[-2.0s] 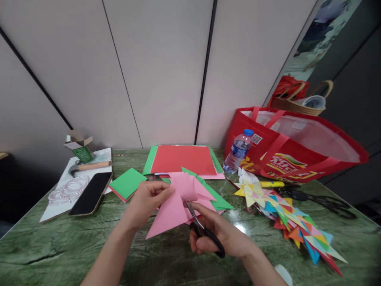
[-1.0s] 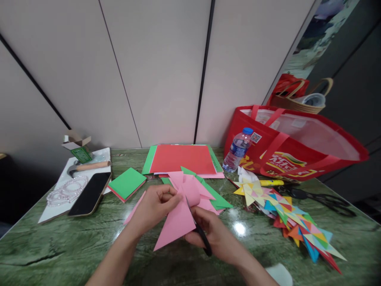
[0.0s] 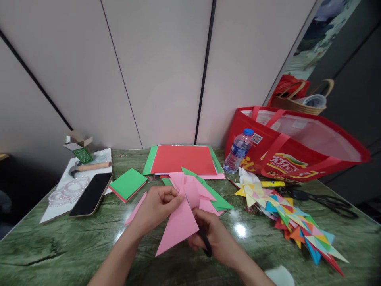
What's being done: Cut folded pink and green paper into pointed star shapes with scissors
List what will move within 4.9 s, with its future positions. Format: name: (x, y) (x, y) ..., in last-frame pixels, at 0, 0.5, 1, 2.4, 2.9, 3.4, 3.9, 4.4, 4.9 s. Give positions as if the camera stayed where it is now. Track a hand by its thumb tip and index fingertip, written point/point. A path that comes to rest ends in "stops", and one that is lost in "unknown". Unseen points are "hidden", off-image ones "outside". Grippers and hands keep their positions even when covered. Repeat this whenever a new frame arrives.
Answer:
black-handled scissors: (202, 235) (203, 236) (203, 239) (203, 239) (202, 236) (236, 192) (214, 196) (206, 203) (216, 196)
folded pink paper: (180, 222) (181, 222) (182, 226) (183, 229) (183, 226) (138, 212) (135, 209) stops
folded pink paper: hidden hidden hidden hidden hidden (181, 211) (180, 210) (179, 201) (189, 189)
left hand: (186, 197)/(179, 207) (184, 195)/(177, 208) (185, 198)/(179, 210) (186, 198)/(172, 211) (185, 197)/(176, 210) (151, 186)/(149, 195) (166, 208)/(166, 195) (165, 196)/(162, 198) (186, 192)/(187, 175)
right hand: (182, 242)/(188, 231) (181, 246)/(186, 230) (182, 248)/(189, 231) (182, 246)/(187, 233) (182, 233)/(187, 228) (225, 184)/(227, 182) (204, 194)/(210, 189) (193, 205)/(200, 196) (203, 196)/(210, 190)

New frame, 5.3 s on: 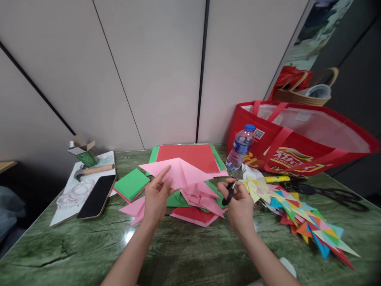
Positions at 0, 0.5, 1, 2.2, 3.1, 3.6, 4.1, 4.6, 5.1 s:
black-handled scissors: (230, 191) (196, 221) (199, 223) (200, 222) (200, 222) (199, 221) (199, 220) (199, 220) (201, 222)
folded pink paper: (177, 172) (179, 172) (190, 178) (190, 178) (190, 178) (190, 178) (189, 178) (190, 179) (194, 183)
left hand: (175, 180)/(170, 167) (178, 184)/(171, 169) (185, 189)/(179, 173) (188, 190)/(181, 174) (187, 191)/(181, 175) (186, 192)/(181, 175) (186, 192)/(180, 175) (187, 192)/(181, 175) (191, 194)/(186, 178)
right hand: (218, 186)/(225, 182) (186, 235)/(186, 221) (189, 235)/(186, 220) (188, 234)/(187, 220) (188, 235)/(187, 220) (186, 235)/(187, 220) (184, 234)/(189, 223) (185, 233)/(188, 220) (187, 232)/(192, 219)

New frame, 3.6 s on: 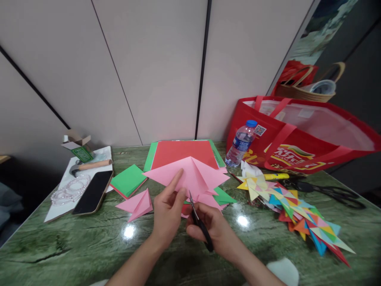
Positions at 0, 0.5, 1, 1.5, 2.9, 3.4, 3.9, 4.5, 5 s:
folded pink paper: (188, 175) (188, 175) (188, 176) (192, 180) (192, 181) (192, 181) (192, 182) (192, 182) (197, 186)
left hand: (184, 189)/(179, 172) (184, 189)/(178, 171) (185, 189)/(179, 172) (190, 191)/(184, 174) (185, 188)/(181, 172) (184, 188)/(181, 172) (184, 189)/(181, 171) (185, 190)/(181, 172) (189, 192)/(187, 175)
right hand: (183, 233)/(184, 218) (182, 232)/(187, 221) (182, 231)/(186, 218) (184, 231)/(190, 217) (184, 230)/(187, 215) (185, 233)/(189, 217) (183, 231)/(187, 217) (184, 225)/(190, 219) (185, 233)/(192, 218)

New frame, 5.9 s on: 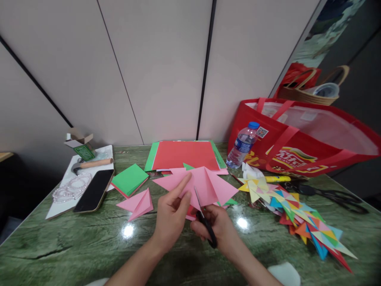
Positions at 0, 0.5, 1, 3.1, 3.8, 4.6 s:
black-handled scissors: (202, 218) (205, 223) (206, 223) (228, 199) (230, 199) (228, 195)
folded pink paper: (198, 186) (199, 189) (199, 189) (196, 203) (190, 186) (186, 185)
left hand: (191, 193)/(188, 176) (195, 197)/(195, 179) (195, 197)/(194, 179) (191, 193)/(197, 186) (204, 195)/(199, 181) (199, 195)/(192, 178)
right hand: (186, 224)/(195, 222) (187, 231)/(195, 213) (189, 223)/(194, 217) (217, 187)/(219, 186) (215, 192)/(221, 192) (215, 191)/(217, 185)

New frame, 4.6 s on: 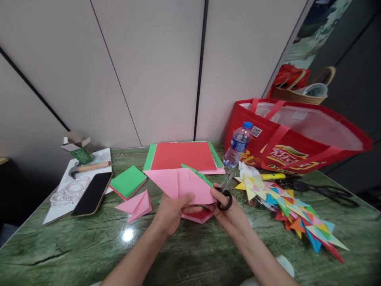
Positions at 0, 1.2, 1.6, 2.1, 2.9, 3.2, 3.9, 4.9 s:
black-handled scissors: (224, 193) (193, 223) (190, 223) (193, 220) stops
folded pink paper: (183, 185) (158, 174) (165, 178) (171, 181) stops
left hand: (196, 194)/(189, 178) (174, 179)/(170, 183) (180, 181)/(170, 170) (186, 185)/(181, 176) (187, 188)/(183, 183) (187, 188)/(183, 182) (187, 186)/(183, 182) (184, 185)/(182, 180)
right hand: (212, 189)/(214, 184) (182, 245)/(183, 225) (180, 241)/(178, 222) (181, 233)/(180, 219) (182, 231)/(182, 220) (181, 229)/(183, 221) (181, 226)/(185, 222) (182, 223)/(187, 224)

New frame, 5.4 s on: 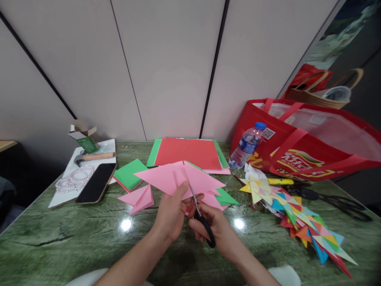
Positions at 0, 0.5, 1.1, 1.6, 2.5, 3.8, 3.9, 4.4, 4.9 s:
black-handled scissors: (199, 215) (199, 215) (200, 215) (237, 192) (240, 188) (233, 199) (234, 197) (247, 194) (224, 200)
folded pink paper: (179, 179) (180, 179) (180, 178) (176, 174) (178, 170) (199, 224) stops
small pink paper triangle: hidden hidden hidden hidden (212, 180) (201, 205) (197, 207) (212, 181) (195, 187)
left hand: (192, 182)/(188, 176) (191, 182)/(187, 172) (190, 181)/(188, 173) (186, 177)/(184, 167) (182, 172)/(183, 178) (194, 200)/(179, 210) (193, 199)/(179, 209) (207, 195)/(208, 185) (194, 184)/(193, 194)
right hand: (187, 221)/(191, 221) (187, 220)/(192, 222) (187, 216)/(191, 223) (223, 187)/(226, 184) (224, 187)/(232, 179) (220, 193)/(223, 187) (224, 191)/(222, 187) (230, 187)/(238, 184) (209, 199)/(210, 190)

